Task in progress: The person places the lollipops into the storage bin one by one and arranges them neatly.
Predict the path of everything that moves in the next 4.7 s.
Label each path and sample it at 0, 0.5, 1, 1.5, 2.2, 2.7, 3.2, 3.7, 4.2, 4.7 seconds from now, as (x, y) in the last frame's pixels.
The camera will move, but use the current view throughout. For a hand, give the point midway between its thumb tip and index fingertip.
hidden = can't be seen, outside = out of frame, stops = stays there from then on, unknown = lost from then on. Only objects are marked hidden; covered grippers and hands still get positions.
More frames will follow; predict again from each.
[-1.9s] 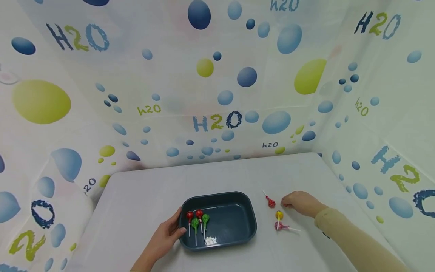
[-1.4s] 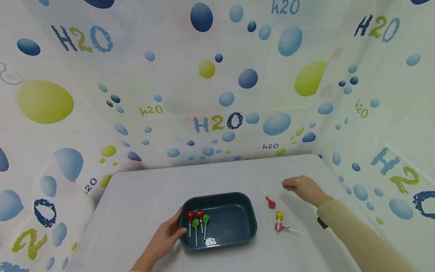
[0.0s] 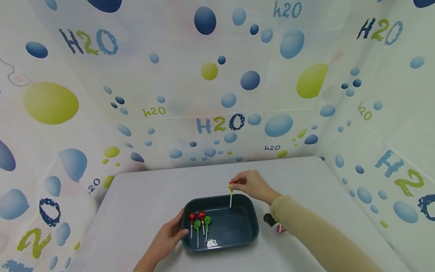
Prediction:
yellow lollipop: (231, 190) (216, 212) (217, 219) stops
right hand: (225, 186) (211, 210) (212, 216) (211, 217) stops

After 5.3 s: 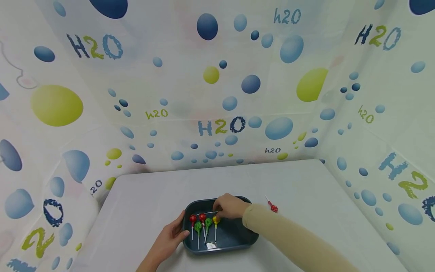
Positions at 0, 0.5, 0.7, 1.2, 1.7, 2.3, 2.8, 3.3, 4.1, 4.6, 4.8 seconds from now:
red lollipop: (273, 208) (273, 208) (273, 208) (273, 208) (273, 204) (272, 191) (271, 180) (267, 173) (232, 204) (228, 218) (227, 217)
right hand: (210, 215) (248, 177) (267, 176) (272, 210) (272, 214) (267, 203) (265, 179) (263, 170) (225, 199) (221, 214) (220, 214)

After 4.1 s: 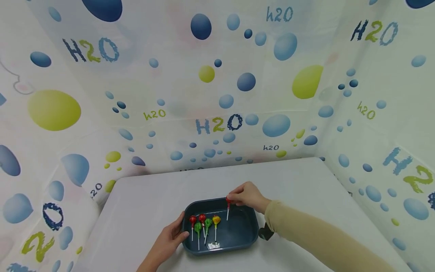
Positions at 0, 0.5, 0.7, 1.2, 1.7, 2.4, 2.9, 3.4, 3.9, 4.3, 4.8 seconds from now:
red lollipop: (229, 202) (226, 216) (225, 215) (224, 213) (223, 211) stops
right hand: (223, 197) (219, 213) (219, 213) (218, 209) (218, 206) (217, 208) (217, 205) (252, 168) (277, 191) (274, 212) (272, 211)

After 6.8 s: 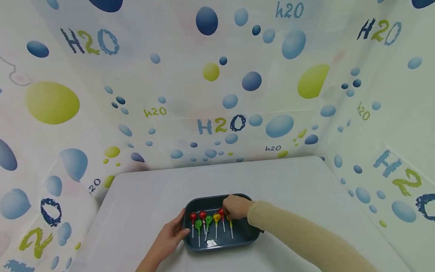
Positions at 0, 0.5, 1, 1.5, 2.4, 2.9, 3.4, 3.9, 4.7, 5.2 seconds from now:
pink lollipop: (284, 228) (284, 228) (284, 228) (284, 228) (284, 228) (284, 228) (282, 226) (279, 200) (243, 203) (240, 218)
right hand: (222, 218) (222, 217) (222, 216) (227, 199) (281, 197) (273, 227) (275, 227) (271, 200) (235, 199) (230, 212)

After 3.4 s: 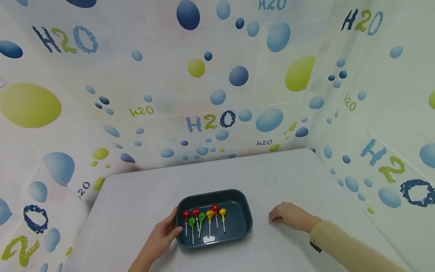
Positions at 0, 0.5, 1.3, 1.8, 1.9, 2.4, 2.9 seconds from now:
pink lollipop: (273, 220) (270, 194) (234, 199) (231, 214) (233, 216) stops
right hand: (267, 221) (262, 195) (227, 195) (222, 209) (224, 211) stops

